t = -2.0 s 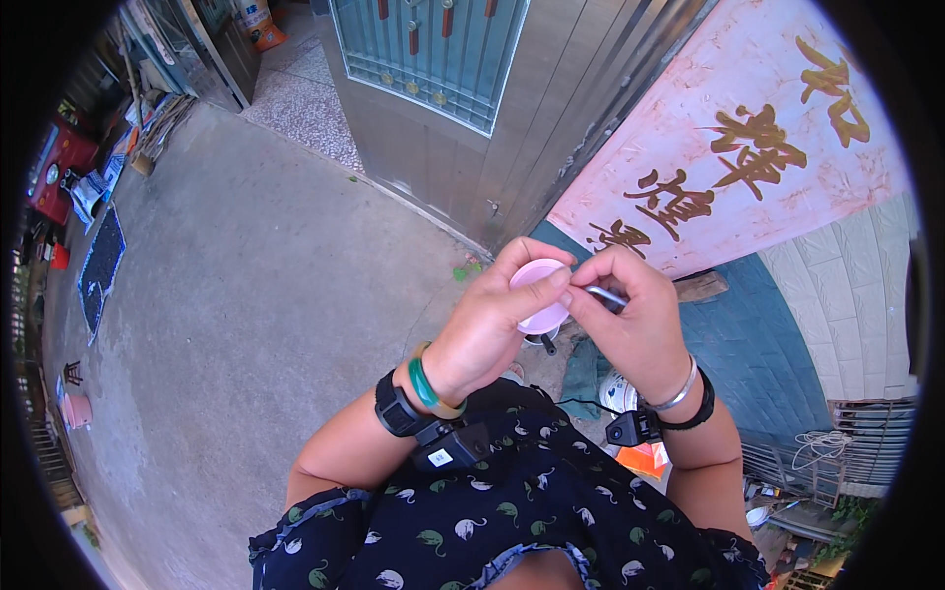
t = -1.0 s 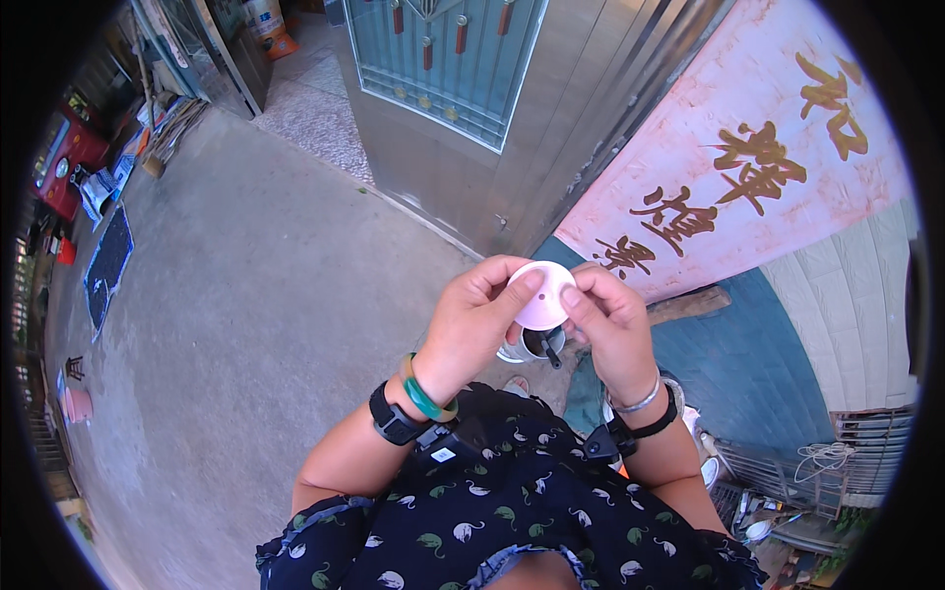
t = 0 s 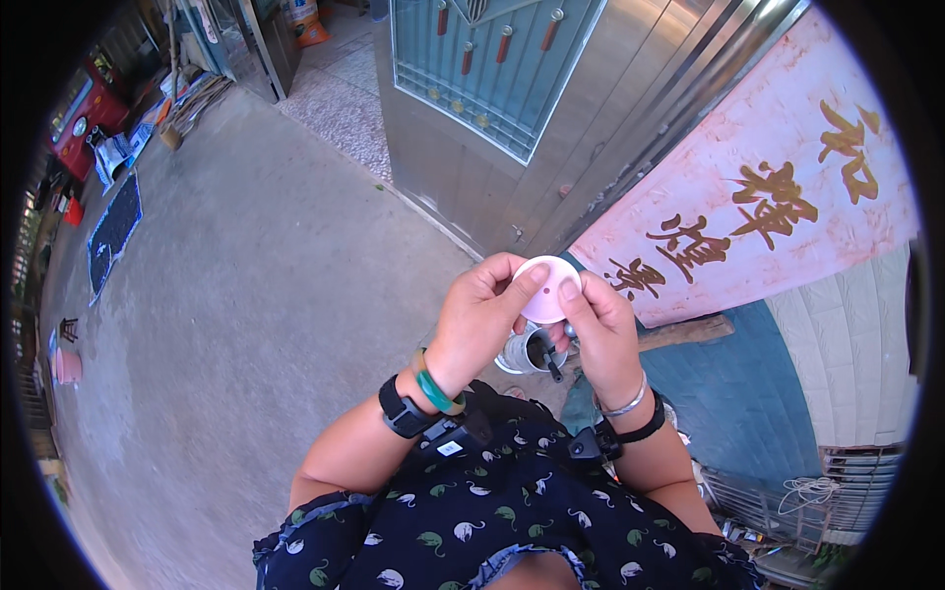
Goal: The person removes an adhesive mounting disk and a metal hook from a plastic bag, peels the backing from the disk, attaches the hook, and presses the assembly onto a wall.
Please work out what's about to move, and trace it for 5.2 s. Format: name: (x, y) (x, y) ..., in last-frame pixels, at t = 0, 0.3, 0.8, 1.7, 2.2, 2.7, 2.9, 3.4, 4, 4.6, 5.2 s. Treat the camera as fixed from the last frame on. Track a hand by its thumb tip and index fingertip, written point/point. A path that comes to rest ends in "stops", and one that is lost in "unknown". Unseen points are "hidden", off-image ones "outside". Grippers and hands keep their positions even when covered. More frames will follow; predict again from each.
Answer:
pink adhesive mounting disk: (546, 289) (544, 298) (531, 305) (532, 293) (519, 299) (515, 288) (523, 282) (515, 292) (512, 299) stops
silver metal hook: (571, 330) (570, 337) (562, 340) (563, 333) (553, 337) (556, 313) (551, 328) (540, 342) stops
left hand: (544, 279)/(545, 281) (556, 304)/(547, 288) (542, 297)/(533, 295) (534, 313)/(535, 282) (519, 291)/(520, 286) (493, 271)/(508, 277) (505, 283)/(512, 272) (506, 273)/(509, 272) (509, 270)/(512, 283) (495, 280)/(516, 279) (508, 301)/(516, 287)
right hand: (562, 289)/(553, 303) (577, 286)/(553, 311) (561, 292)/(543, 318) (561, 278)/(541, 306) (546, 282)/(531, 310) (515, 300)/(523, 299) (535, 285)/(529, 304) (524, 303)/(515, 309) (520, 310)/(508, 313) (530, 297)/(513, 305) (523, 305)/(510, 311)

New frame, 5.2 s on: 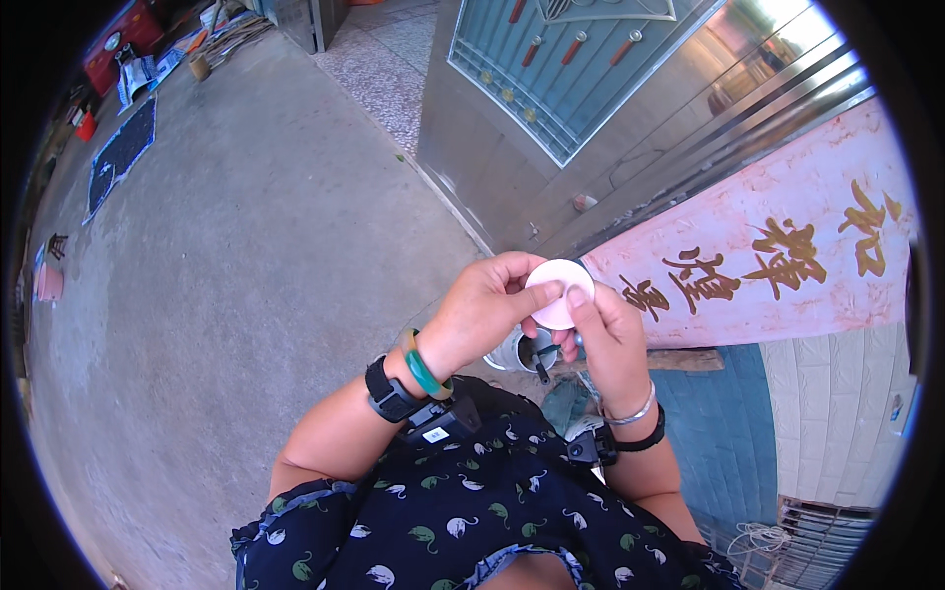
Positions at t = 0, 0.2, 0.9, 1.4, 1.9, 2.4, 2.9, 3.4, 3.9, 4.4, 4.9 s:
pink adhesive mounting disk: (560, 294) (554, 294) (551, 265) (535, 249) (567, 273) (566, 265) (568, 266) (575, 272) (571, 275) (570, 279) (565, 273)
silver metal hook: (579, 341) (590, 324) (583, 313) (617, 276) (622, 291) (612, 289) (601, 314) (606, 323) (603, 329) (606, 313) (608, 298)
left hand: (560, 290)/(564, 279) (553, 275)/(558, 281) (538, 276)/(545, 262) (526, 253)/(527, 252) (530, 280)/(557, 274) (536, 273)/(539, 249) (532, 280)/(545, 251) (538, 286)/(552, 260) (530, 290)/(544, 264) (530, 290)/(540, 268) (532, 288)/(540, 282)
right hand: (573, 297)/(555, 301) (556, 312)/(546, 301) (594, 271)/(567, 266) (602, 274)/(597, 252) (586, 278)/(588, 262) (582, 277)/(576, 280) (593, 267)/(581, 279) (595, 274)/(588, 283) (590, 280)/(584, 288) (589, 286)/(586, 293) (576, 282)/(580, 270)

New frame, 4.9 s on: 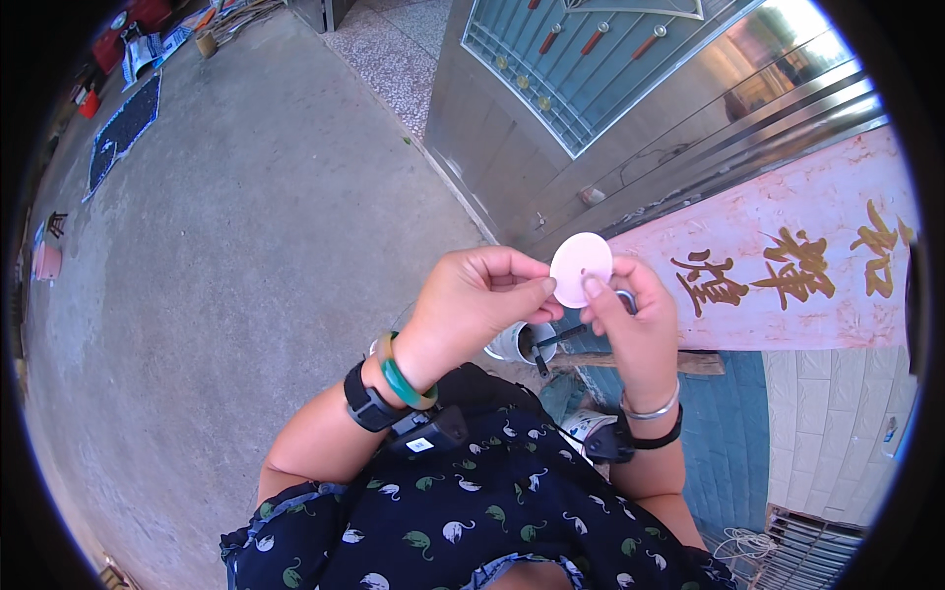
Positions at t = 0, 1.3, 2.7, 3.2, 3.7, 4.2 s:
pink adhesive mounting disk: (582, 270) (575, 258) (580, 261) (578, 257) (577, 258) (559, 249)
silver metal hook: (625, 299) (611, 289) (625, 281) (621, 278) (616, 276) (605, 262)
left hand: (548, 284)/(555, 278) (554, 279)/(557, 273) (559, 294)/(570, 267) (558, 294)/(567, 268) (554, 294)/(566, 269) (540, 285)/(553, 252)
right hand: (593, 280)/(596, 268) (574, 280)/(591, 230) (583, 271)/(585, 232) (575, 269)/(579, 226) (574, 268)/(576, 232) (573, 247)/(563, 226)

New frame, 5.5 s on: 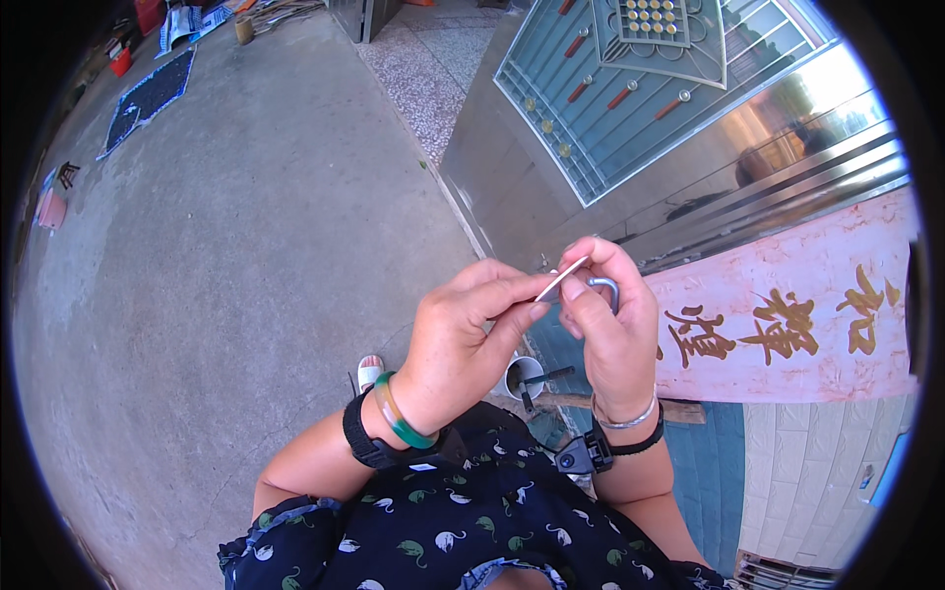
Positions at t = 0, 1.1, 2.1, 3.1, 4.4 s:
pink adhesive mounting disk: (561, 279) (555, 275) (546, 277) (544, 276) (513, 290)
silver metal hook: (604, 291) (594, 289) (589, 291) (586, 284) (545, 280)
left hand: (537, 308)/(553, 282) (536, 307)/(547, 281) (528, 307)/(539, 287) (531, 307)/(541, 282) (500, 307)/(516, 282)
right hand: (570, 282)/(569, 256) (554, 285)/(558, 252) (548, 288)/(545, 253) (545, 282)/(535, 243) (533, 284)/(495, 254)

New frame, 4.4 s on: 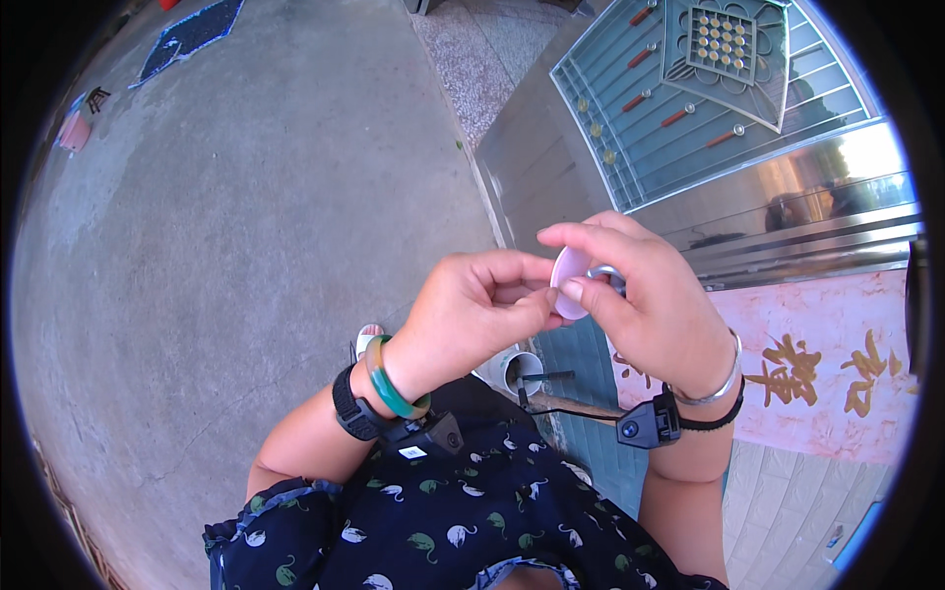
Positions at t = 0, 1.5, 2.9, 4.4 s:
pink adhesive mounting disk: (570, 282) (585, 249) (606, 256) (639, 473)
silver metal hook: (607, 277) (609, 312) (662, 295) hidden
clear backing film: hidden (577, 271) (628, 250) (563, 514)
right hand: (593, 279)/(561, 241) (581, 291)/(594, 277) (624, 276)/(634, 271) (564, 512)/(560, 510)

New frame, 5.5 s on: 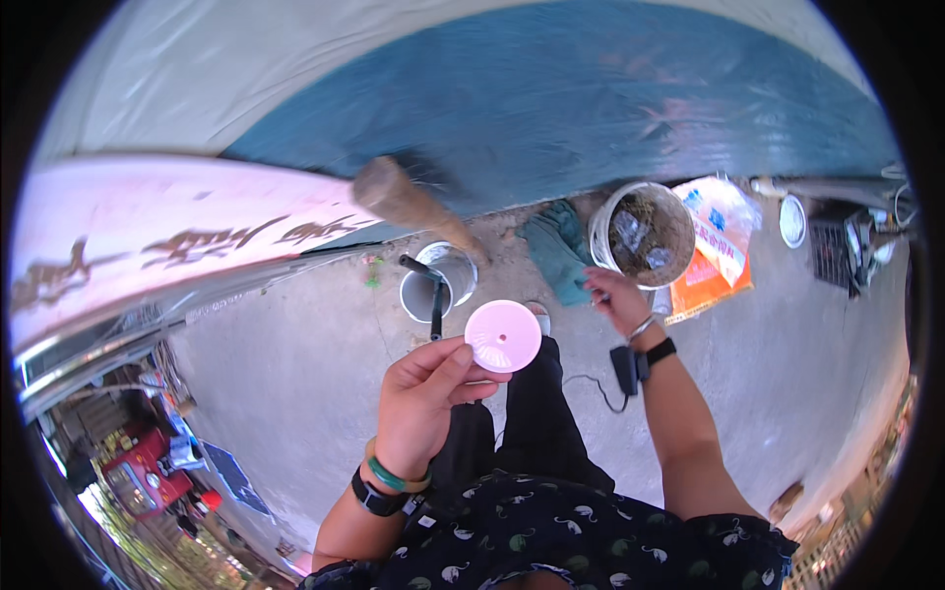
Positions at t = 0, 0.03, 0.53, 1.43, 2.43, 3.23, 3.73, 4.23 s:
pink adhesive mounting disk: (502, 336) (490, 348) (279, 490) (214, 519) (138, 444) (109, 399) (94, 362) (85, 321)
silver metal hook: (602, 296) (586, 308) (404, 422) (206, 514) (127, 434) (106, 394) (93, 358) (85, 319)
left hand: (457, 352)/(478, 339) (445, 360)/(467, 346) (261, 506)/(272, 491) (215, 538)/(205, 511) (136, 450)/(136, 434) (110, 405)/(108, 391) (95, 368)/(93, 355) (86, 328)/(84, 315)
right hand: (588, 280)/(578, 276) (569, 289)/(558, 284) (285, 483)/(277, 466) (212, 518)/(209, 515) (118, 425)/(125, 430) (99, 383)/(103, 389) (89, 349)/(92, 353) (82, 308)/(84, 311)

